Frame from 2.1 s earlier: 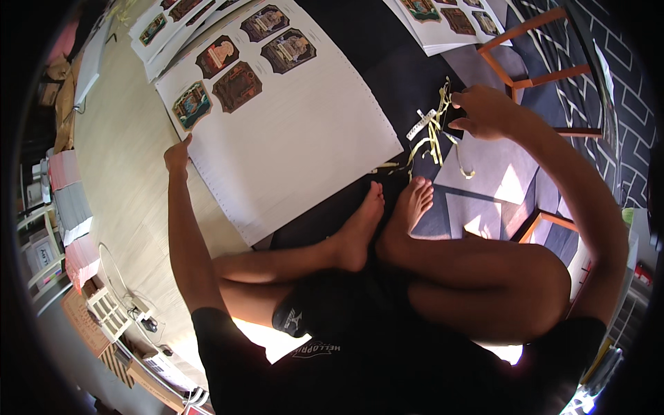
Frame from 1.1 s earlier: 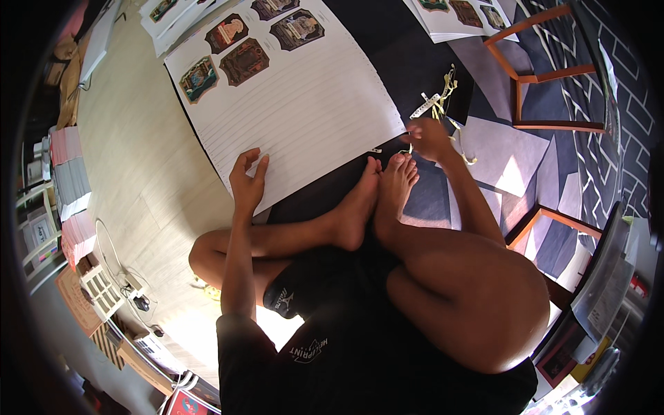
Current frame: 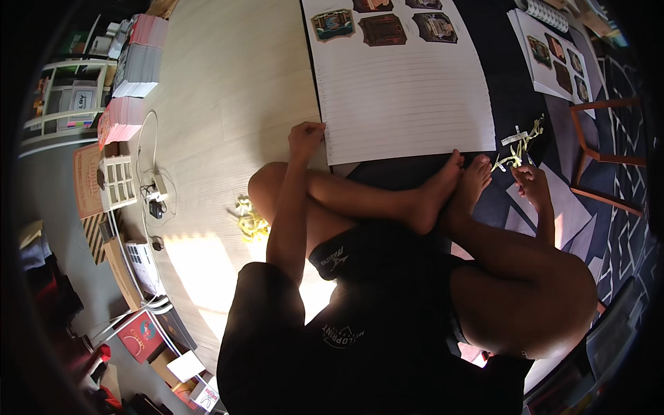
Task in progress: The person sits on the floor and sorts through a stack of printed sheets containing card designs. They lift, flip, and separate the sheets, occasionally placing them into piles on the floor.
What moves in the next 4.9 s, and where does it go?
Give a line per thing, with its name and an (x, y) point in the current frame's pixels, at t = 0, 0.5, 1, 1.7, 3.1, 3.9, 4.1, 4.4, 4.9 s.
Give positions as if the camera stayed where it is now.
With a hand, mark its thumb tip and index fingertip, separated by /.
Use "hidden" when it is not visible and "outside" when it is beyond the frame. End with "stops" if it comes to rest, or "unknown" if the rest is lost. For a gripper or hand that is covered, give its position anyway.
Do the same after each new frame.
left hand: (321, 127)/(319, 129) (313, 126)/(314, 128) (312, 126)/(313, 133) (310, 116)/(311, 126) (309, 53)/(307, 63) (300, 37)/(293, 52) (299, 34)/(289, 50) (298, 23)/(286, 41) (300, 22)/(287, 40)
right hand: (515, 180)/(515, 168) (488, 115)/(496, 119) (485, 117)/(492, 121) (487, 113)/(490, 118) (478, 47)/(478, 54) (473, 28)/(471, 48) (472, 25)/(471, 45) (470, 16)/(464, 34) (471, 20)/(467, 35)

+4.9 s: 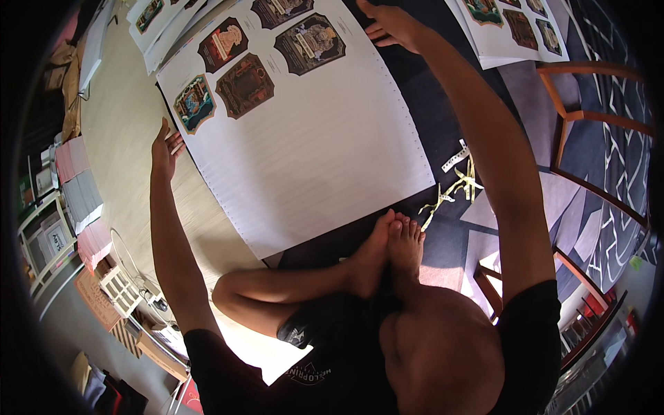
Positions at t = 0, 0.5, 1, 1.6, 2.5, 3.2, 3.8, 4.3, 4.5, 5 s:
left hand: (166, 120)/(173, 131) (175, 127)/(182, 140) (180, 131)/(183, 144) (175, 130)/(180, 145) (199, 175)/(208, 182) (206, 187)/(223, 197) (222, 212)/(231, 212) (224, 225)/(224, 224) (226, 224)/(220, 222) (258, 205)/(249, 199)
right hand: (355, 5)/(364, 22) (356, 28)/(377, 51) (368, 41)/(389, 64) (346, 5)/(362, 27) (384, 49)/(399, 66) (395, 63)/(413, 74) (413, 90)/(419, 101) (459, 135)/(451, 123) (479, 142)/(476, 131) (480, 155)/(479, 147)

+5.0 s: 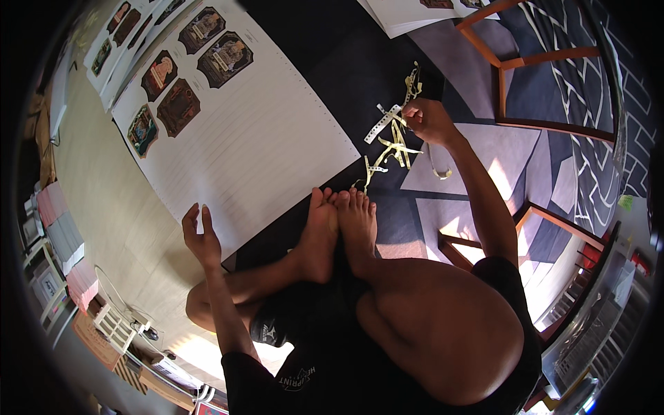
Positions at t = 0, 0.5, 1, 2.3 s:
long perforated paper strip: (432, 161) (427, 153) (421, 144) (373, 157)
left hand: (204, 209)/(197, 206) (223, 200)/(215, 196) (248, 188)/(240, 182) (363, 190)/(364, 175)
right hand: (407, 121)/(405, 113) (398, 122)/(400, 118) (415, 106)/(419, 113) (391, 106)/(391, 114)

